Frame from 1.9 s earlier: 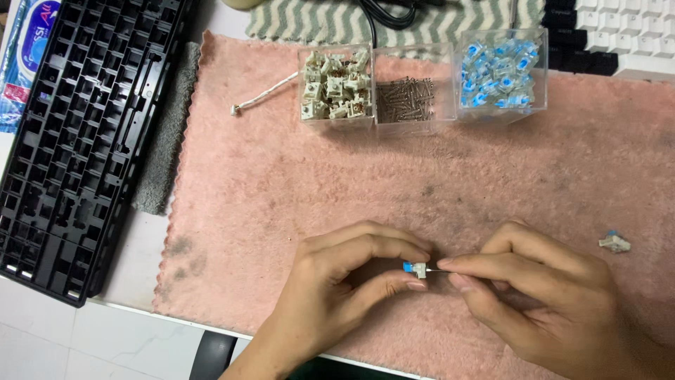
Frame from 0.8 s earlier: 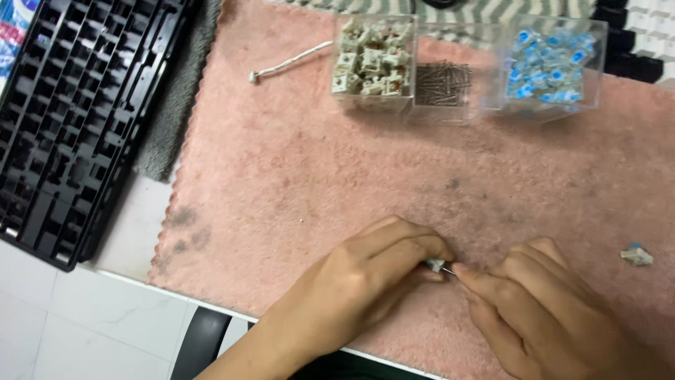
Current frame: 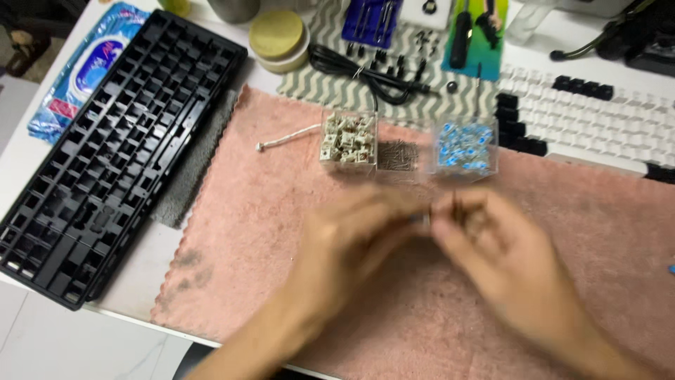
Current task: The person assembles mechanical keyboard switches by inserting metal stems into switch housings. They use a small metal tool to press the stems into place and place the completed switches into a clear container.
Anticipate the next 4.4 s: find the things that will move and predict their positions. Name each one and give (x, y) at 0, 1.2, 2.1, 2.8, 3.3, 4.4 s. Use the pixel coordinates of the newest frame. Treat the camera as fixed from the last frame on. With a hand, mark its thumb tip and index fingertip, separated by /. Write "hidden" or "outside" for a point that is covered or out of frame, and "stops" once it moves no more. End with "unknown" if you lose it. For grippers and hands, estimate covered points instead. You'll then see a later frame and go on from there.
thin metal tool: (455, 206) hidden (650, 135) hidden hidden hidden
blue and white keyboard switch: (425, 220) (402, 123) hidden hidden hidden hidden
left hand: (425, 232)/(429, 206) (365, 104)/(363, 75) (436, 135)/(433, 120) (364, 129)/(371, 89) (375, 119)/(379, 86) (496, 260)/(491, 255)
right hand: (438, 233)/(432, 215) (414, 132)/(407, 110) (612, 143)/(604, 126) (544, 285)/(550, 243) (525, 279)/(515, 252) (545, 212)/(536, 184)

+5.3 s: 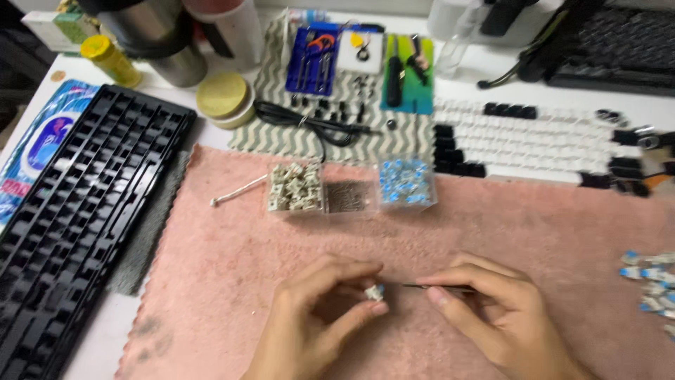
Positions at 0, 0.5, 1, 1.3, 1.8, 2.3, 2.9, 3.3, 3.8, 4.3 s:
thin metal tool: (441, 287) (414, 314) (401, 317) (395, 320) (392, 322) (387, 322) (419, 296) (420, 302) (415, 307) (413, 309)
blue and white keyboard switch: (374, 292) (375, 305) (375, 312) (374, 315) (374, 319) (375, 322) (380, 300) (385, 292) (392, 306) (390, 307)
left hand: (384, 309)/(382, 271) (388, 320)/(373, 299) (391, 329)/(374, 307) (393, 325)/(354, 321) (380, 320)/(369, 328) (390, 326)/(378, 323) (394, 314)/(387, 295) (388, 311)/(388, 280) (396, 322)/(395, 298) (396, 326)/(397, 294)
right hand: (433, 295)/(418, 288) (414, 321)/(405, 304) (413, 328)/(399, 308) (412, 333)/(398, 314) (426, 345)/(398, 322) (416, 332)/(391, 319) (428, 299)/(418, 294) (427, 306)/(418, 295) (432, 313)/(418, 295) (437, 319)/(417, 303)

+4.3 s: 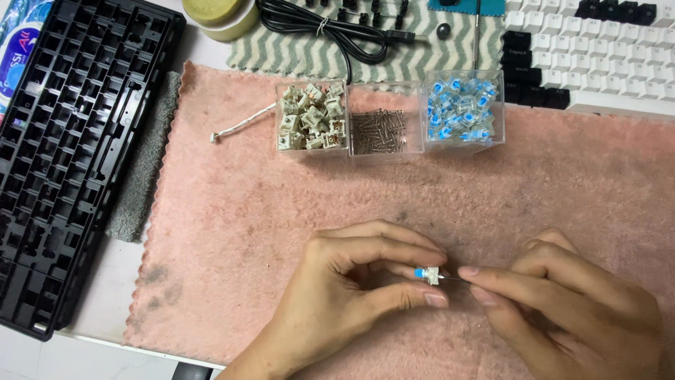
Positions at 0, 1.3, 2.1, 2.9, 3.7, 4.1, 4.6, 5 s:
thin metal tool: (458, 279) hidden (456, 67) hidden (290, 139) (286, 148) hidden hidden
blue and white keyboard switch: (428, 274) (410, 285) (384, 109) (289, 94) (251, 109) hidden hidden hidden
left hand: (440, 304)/(443, 264) (422, 302)/(426, 282) (395, 122)/(386, 92) (183, 17)/outside (160, 10)/outside (201, 26)/outside (318, 77)/(320, 58) (453, 116)/(474, 81)
right hand: (487, 292)/(465, 272) (464, 331)/(439, 286) (396, 110)/(383, 86) (303, 98)/(294, 75) (265, 120)/(249, 103) (271, 125)/(245, 103) (611, 112)/(592, 88) outside

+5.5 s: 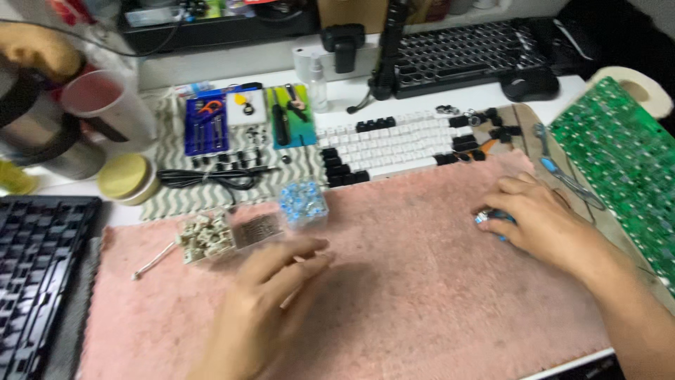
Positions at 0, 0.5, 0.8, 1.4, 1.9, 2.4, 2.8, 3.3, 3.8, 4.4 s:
thin metal tool: hidden (318, 312) (323, 300) (313, 296) (305, 292) (307, 296) (307, 299) (309, 304) (298, 294) (299, 290)
blue and white keyboard switch: hidden (311, 304) (287, 298) (278, 293) (280, 301) (280, 302) (280, 304) (283, 305) (286, 298) (276, 289)
blue and white keyboard switch: hidden hidden (304, 305) (313, 293) stops
left hand: (322, 276)/(330, 260) (310, 312)/(310, 272) (286, 309)/(295, 292) (281, 303)/(281, 288) (287, 318)/(279, 295) (287, 318)/(282, 293) (289, 316)/(285, 297) (288, 311)/(292, 296) (295, 303)/(295, 290) (284, 300)/(280, 280)
right hand: (481, 227)/(475, 212) (311, 313)/(302, 311) (306, 308)/(297, 303) (324, 290)/(298, 279) (323, 298)/(297, 279) (318, 305)/(303, 288) (320, 306)/(307, 290) (323, 311)/(309, 298) (306, 299)/(301, 292) (307, 294)/(300, 285)

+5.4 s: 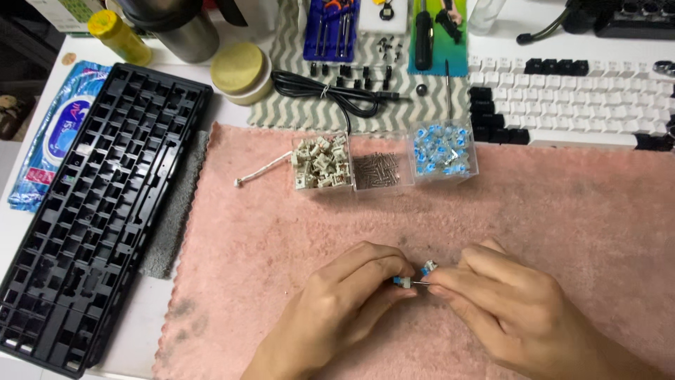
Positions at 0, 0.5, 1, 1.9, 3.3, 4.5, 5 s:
thin metal tool: (424, 283) (420, 288) (417, 285) (436, 133) (390, 131) hidden (468, 186)
blue and white keyboard switch: (403, 281) (399, 287) (400, 283) (391, 145) (323, 117) hidden hidden
left hand: (411, 292)/(410, 271) (406, 297)/(409, 282) (410, 294)/(410, 276) (386, 167)/(383, 141) (310, 138)/(309, 120) (264, 234)/(252, 221) (281, 172)/(279, 168)
right hand: (439, 295)/(426, 278) (436, 296)/(424, 287) (429, 296)/(424, 287) (398, 153)/(392, 140) (347, 137)/(341, 113) (458, 150)/(451, 137) (431, 168)/(419, 149)

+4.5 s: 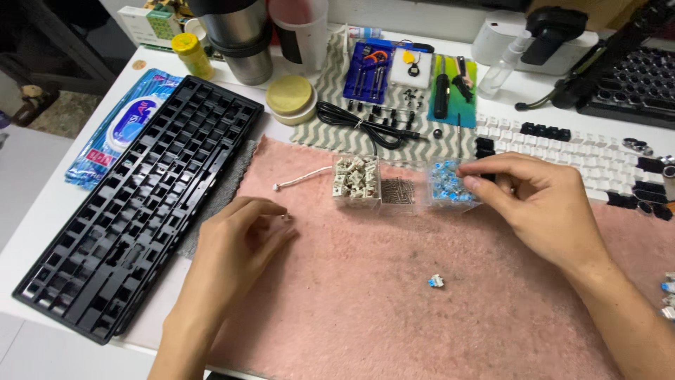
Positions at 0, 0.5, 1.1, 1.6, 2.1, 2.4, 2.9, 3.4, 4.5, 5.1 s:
thin metal tool: hidden (474, 210) (508, 262) (488, 303) (488, 306) (472, 299) (493, 295) (453, 269) (436, 288) (429, 297)
blue and white keyboard switch: (436, 281) (436, 281) (436, 281) (436, 281) (436, 281) (436, 281) (447, 268) (412, 287) (412, 292) (411, 295)
left hand: (297, 232)/(288, 219) (331, 178)/(330, 174) (337, 163)/(340, 152) (335, 159)/(341, 143) (329, 162)/(341, 143) (319, 161)/(324, 142) (441, 274)/(449, 259) (429, 293)/(431, 270) (422, 290)/(417, 274) (417, 284)/(420, 281)
right hand: (468, 182)/(462, 171) (445, 193)/(438, 177) (468, 241)/(463, 224) (449, 278)/(443, 258) (447, 284)/(443, 263) (442, 291)/(428, 262) (455, 281)/(442, 256) (467, 276)/(440, 266) (447, 292)/(441, 284) (446, 305)/(434, 292)

